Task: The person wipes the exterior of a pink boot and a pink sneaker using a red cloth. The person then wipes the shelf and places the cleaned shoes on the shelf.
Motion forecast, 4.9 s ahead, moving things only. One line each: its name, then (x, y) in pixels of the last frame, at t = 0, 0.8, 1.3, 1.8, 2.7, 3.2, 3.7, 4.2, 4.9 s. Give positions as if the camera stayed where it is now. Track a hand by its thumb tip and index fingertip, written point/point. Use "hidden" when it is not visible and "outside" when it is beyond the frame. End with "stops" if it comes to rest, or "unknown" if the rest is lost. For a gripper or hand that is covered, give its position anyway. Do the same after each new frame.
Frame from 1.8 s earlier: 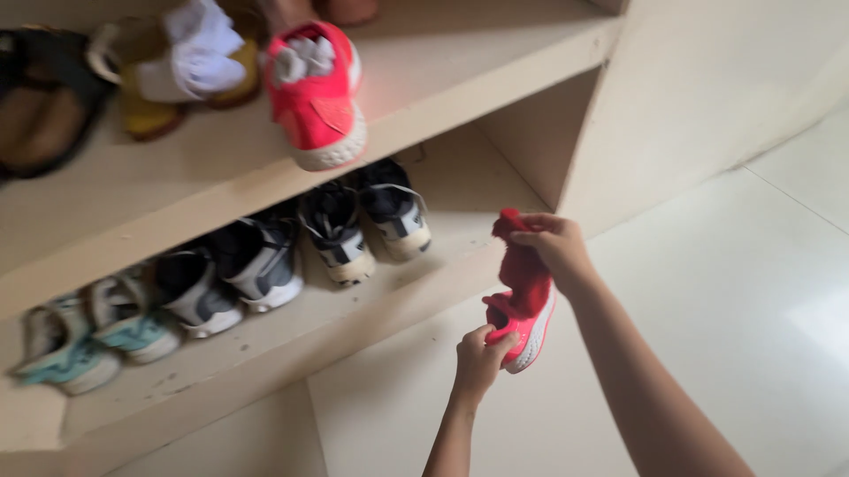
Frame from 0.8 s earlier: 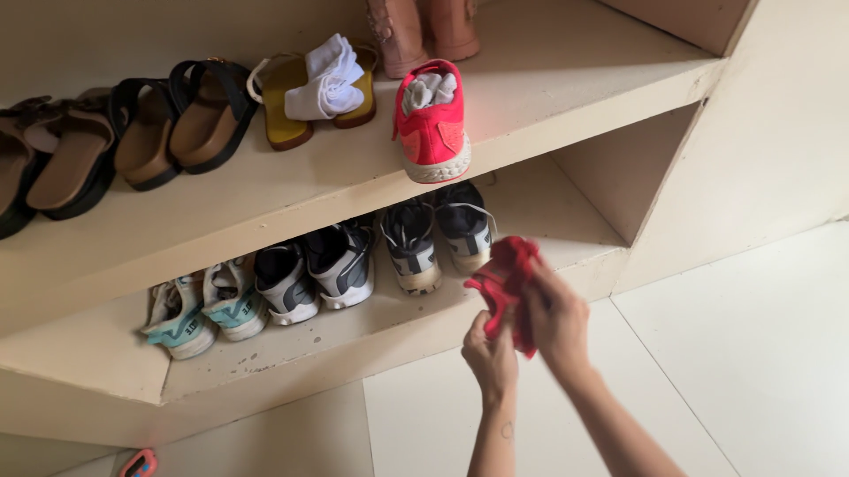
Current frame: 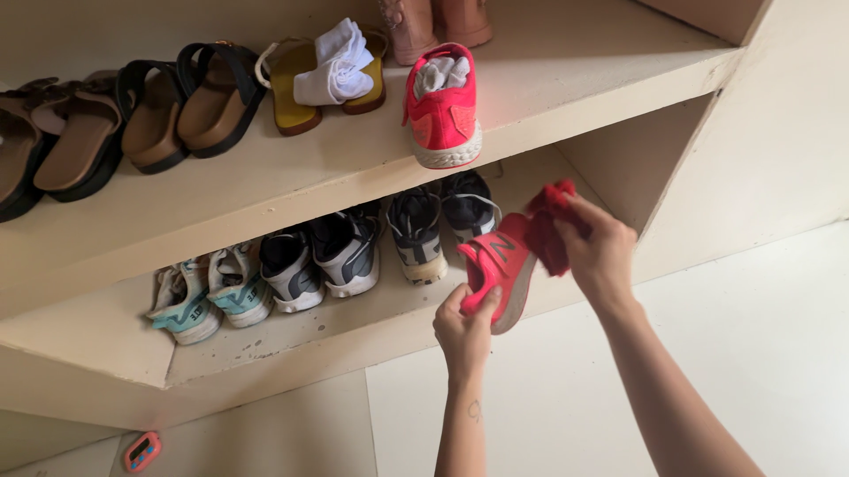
pink sneaker with white sole: (503, 268) (492, 258) (529, 266) (540, 259) (538, 263) (542, 241) (519, 258) (479, 259) (473, 261)
red cloth: (550, 228) (499, 271) (576, 309) (567, 310) (560, 309) (500, 257) (484, 293) (472, 290) (510, 288)
left hand: (497, 286)/(483, 309) (488, 286)/(473, 283) (513, 312)/(479, 306) (494, 266)/(501, 271) (496, 270)/(512, 261) (482, 272)/(497, 254) (439, 298)/(481, 267) (419, 299)/(471, 264) (440, 280)/(472, 253)
right hand: (556, 224)/(559, 198) (504, 284)/(503, 266) (569, 242)/(558, 265) (565, 246)/(564, 265) (564, 254)/(567, 249) (514, 263)/(513, 235) (481, 295)/(471, 277) (498, 288)/(489, 272) (523, 298)/(526, 274)

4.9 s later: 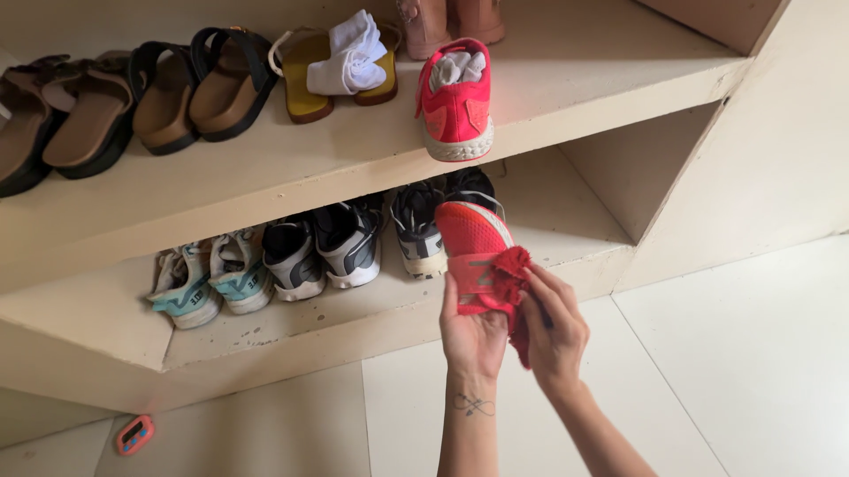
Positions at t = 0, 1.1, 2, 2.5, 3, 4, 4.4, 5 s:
pink sneaker with white sole: (476, 258) (490, 273) (488, 273) (457, 267) (486, 274) (499, 281) (480, 310) (525, 343)
red cloth: (512, 285) (529, 275) (466, 287) (549, 295) (565, 274) (562, 299) (570, 290) (548, 280)
left hand: (444, 276)/(476, 251) (457, 275)/(480, 264) (419, 298)/(481, 271) (441, 286)/(449, 264) (501, 273)/(518, 269) (502, 289)/(515, 285) (491, 309)/(473, 294) (513, 266)/(505, 307)
right hand: (525, 295)/(529, 272) (537, 261)/(530, 247) (491, 308)/(473, 289) (558, 255)/(549, 243) (570, 235)/(577, 216) (552, 256)/(551, 247) (574, 237)/(573, 234) (543, 255)/(546, 244)

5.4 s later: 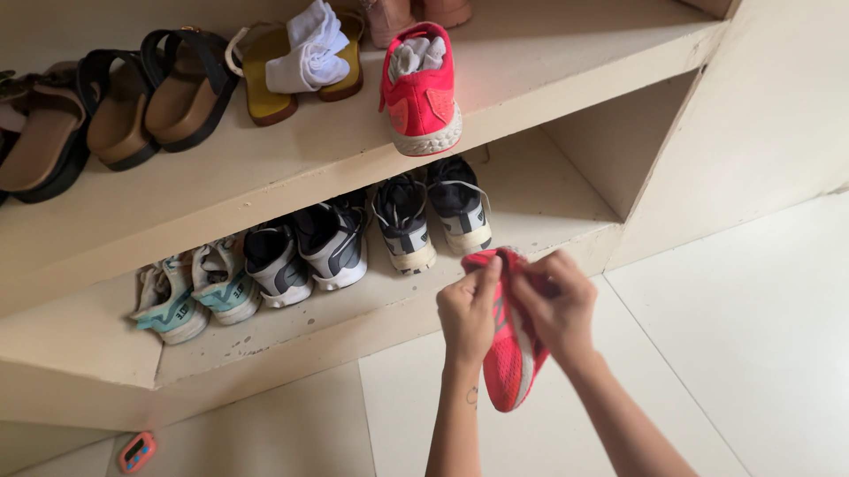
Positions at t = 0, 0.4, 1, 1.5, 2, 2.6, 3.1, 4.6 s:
pink sneaker with white sole: (507, 334) (509, 322) (444, 339) (484, 301) (446, 335) (503, 335) (457, 313) (470, 280)
red cloth: (535, 298) (565, 283) (511, 297) (556, 315) (534, 328) (536, 321) (540, 351) (509, 247)
left hand: (491, 260)/(493, 295) (519, 291)/(500, 291) (468, 262)/(480, 291) (461, 245)/(468, 282) (511, 279)/(498, 320) (488, 283)/(478, 317) (364, 288)/(405, 301) (447, 272)/(462, 264)
right hand: (515, 277)/(520, 270) (559, 231)/(560, 229) (505, 264)/(500, 255) (516, 272)/(500, 251) (518, 255)/(511, 277) (514, 262)/(499, 274) (541, 255)/(504, 294) (496, 270)/(513, 259)

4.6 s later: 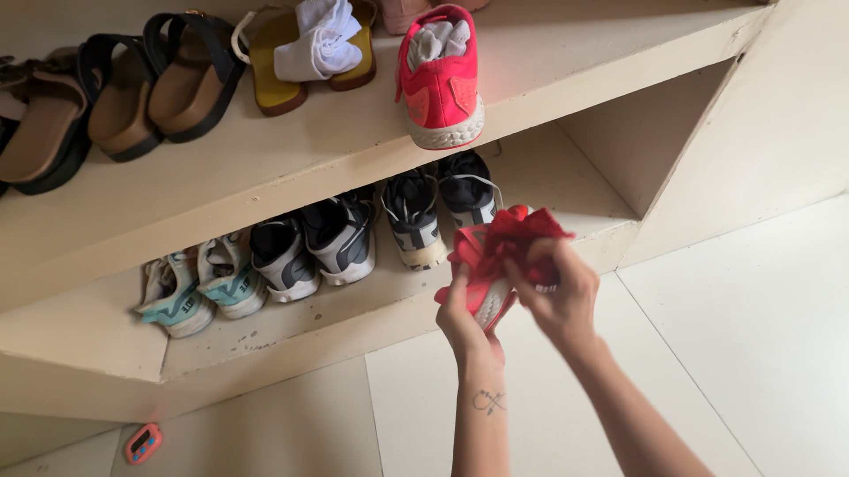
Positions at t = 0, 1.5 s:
pink sneaker with white sole: (480, 276) (588, 212)
red cloth: (523, 242) (676, 228)
left hand: (456, 268)/(471, 259) (651, 266)/(542, 190)
right hand: (508, 266)/(526, 255) (687, 215)/(681, 196)

